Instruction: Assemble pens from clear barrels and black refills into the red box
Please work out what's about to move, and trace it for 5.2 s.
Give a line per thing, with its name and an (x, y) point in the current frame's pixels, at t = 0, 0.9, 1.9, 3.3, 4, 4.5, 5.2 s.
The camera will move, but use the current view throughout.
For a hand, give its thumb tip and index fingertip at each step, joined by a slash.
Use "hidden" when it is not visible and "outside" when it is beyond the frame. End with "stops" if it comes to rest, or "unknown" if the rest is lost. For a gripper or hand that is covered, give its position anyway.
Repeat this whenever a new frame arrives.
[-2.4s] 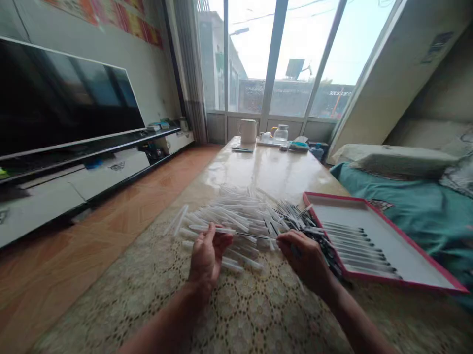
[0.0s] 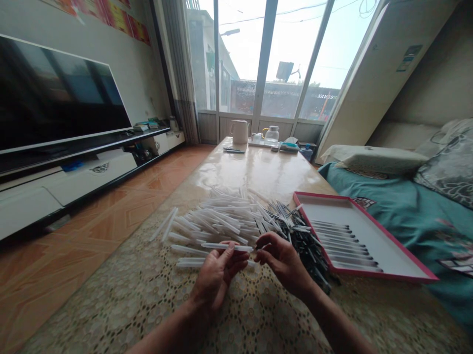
right hand: (257, 253)/(258, 249) (254, 253)/(257, 240) (257, 250)/(259, 269) (256, 253)/(254, 255) (256, 251)/(256, 261) (256, 251)/(257, 263) (256, 255)/(251, 253)

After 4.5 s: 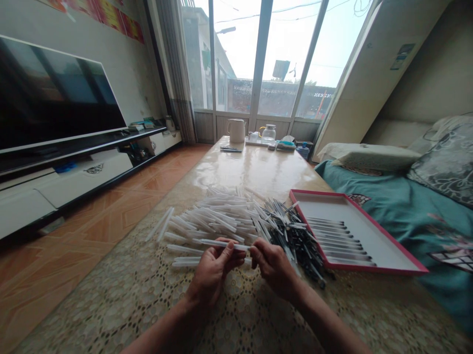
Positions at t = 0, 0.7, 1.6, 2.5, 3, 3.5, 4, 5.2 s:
clear pen barrel: (224, 245) (220, 246) (244, 238) (233, 247) (234, 250) (239, 250) (242, 253) (313, 203)
clear pen cap: hidden hidden hidden (218, 236) (219, 241) (227, 247) (230, 249) (303, 198)
left hand: (238, 244)/(237, 246) (233, 241)/(231, 243) (195, 245)/(199, 242) (216, 230)/(216, 230) (226, 235)/(222, 241) (232, 238)/(232, 245) (236, 243)/(235, 249) (237, 245)/(236, 233)
right hand: (251, 249)/(252, 260) (252, 253)/(247, 251) (257, 249)/(254, 248) (252, 259)/(252, 263) (249, 257)/(253, 261) (250, 254)/(257, 261) (252, 254)/(259, 271) (323, 208)/(319, 206)

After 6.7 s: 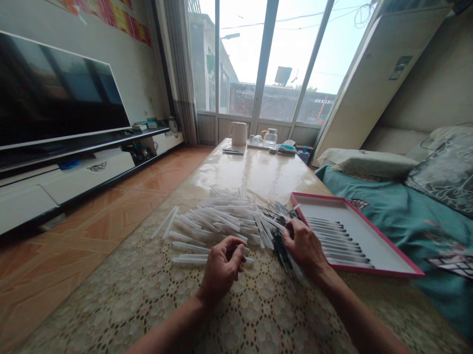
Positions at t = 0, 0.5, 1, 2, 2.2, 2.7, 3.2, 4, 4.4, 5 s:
clear pen barrel: (240, 249) (238, 245) (233, 244) (212, 234) (213, 235) (238, 243) (233, 240) stops
small black pen tip: hidden hidden hidden hidden hidden hidden hidden (281, 235) (261, 247) (261, 246)
left hand: (247, 245)/(246, 245) (245, 242)/(248, 245) (239, 236)/(241, 245) (213, 231)/(216, 234) (214, 230)/(217, 234) (236, 240)/(240, 241) (232, 238)/(233, 240) (236, 240)/(235, 239) stops
right hand: (285, 230)/(285, 231) (267, 232)/(266, 237) (273, 215)/(274, 217) (274, 246)/(271, 249) (274, 245)/(271, 248) (279, 243)/(269, 241) (305, 238)/(306, 235) (283, 238)/(279, 235) (261, 252)/(259, 250) (261, 251)/(258, 249)

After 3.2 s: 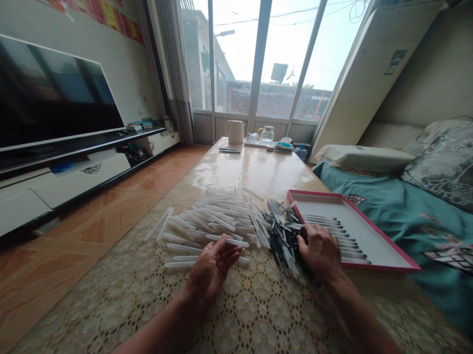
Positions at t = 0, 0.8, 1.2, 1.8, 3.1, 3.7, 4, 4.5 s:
small black pen tip: hidden (276, 234) (256, 247) (256, 246) (258, 247) stops
left hand: (226, 239)/(228, 240) (231, 241)/(230, 239) (231, 241)/(231, 240) (232, 240)/(231, 240) (236, 240)/(236, 241) stops
right hand: (302, 236)/(303, 233) (279, 238)/(275, 234) (256, 252)/(255, 250) (256, 251)/(253, 249) (257, 250)/(256, 253) (260, 248)/(260, 265) (259, 250)/(257, 257) (260, 250)/(260, 265)

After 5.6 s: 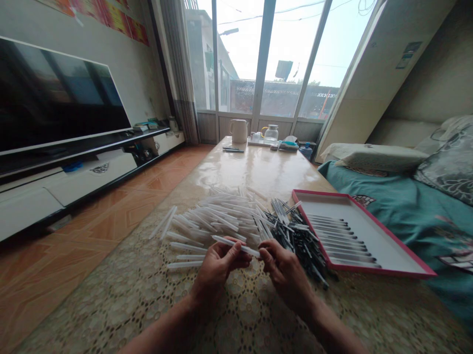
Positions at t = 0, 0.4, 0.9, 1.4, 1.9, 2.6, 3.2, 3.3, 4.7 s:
clear pen barrel: (236, 246) (255, 232) (253, 234) (248, 238) (250, 237) (249, 244) (252, 255) (253, 255) (316, 208)
clear pen cap: hidden hidden hidden hidden (225, 229) (233, 238) (239, 251) (240, 251) hidden
left hand: (245, 245)/(245, 246) (226, 233)/(226, 230) (217, 236)/(225, 231) (219, 237)/(224, 229) (223, 232)/(226, 230) (236, 235)/(235, 237) (243, 245)/(242, 251) (244, 248)/(243, 253) (238, 240)/(239, 236)
right hand: (261, 251)/(259, 257) (266, 249)/(263, 255) (265, 250)/(262, 256) (261, 254)/(258, 260) (265, 253)/(260, 247) (265, 255)/(261, 256) (261, 259)/(266, 271) (261, 261)/(266, 275) (324, 211)/(319, 214)

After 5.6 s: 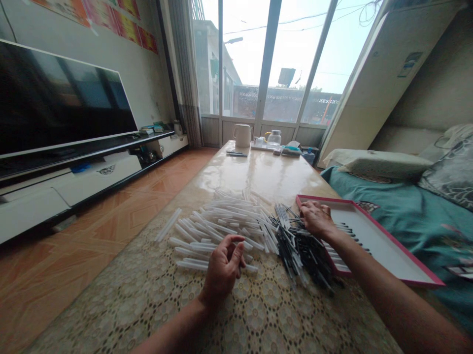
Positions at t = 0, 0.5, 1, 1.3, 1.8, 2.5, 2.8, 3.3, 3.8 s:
clear pen barrel: hidden hidden (238, 265) (215, 242) (216, 241) (248, 258) (254, 241) (234, 243) (237, 247)
black pen refill: hidden hidden (269, 246) (267, 244) (266, 244) (268, 261) hidden hidden hidden
left hand: (243, 243)/(244, 241) (246, 250)/(248, 247) (237, 267)/(245, 267) (234, 250)/(240, 250) (235, 247)/(241, 246) (250, 261)/(260, 259) (254, 256)/(250, 255) (230, 239)/(236, 241) (242, 242)/(243, 246)
right hand: (303, 217)/(300, 214) (297, 240)/(299, 245) (284, 250)/(284, 255) (290, 250)/(289, 254) (292, 253)/(292, 256) (269, 264)/(266, 262) (278, 253)/(275, 254) (301, 241)/(295, 237) (304, 240)/(301, 237)

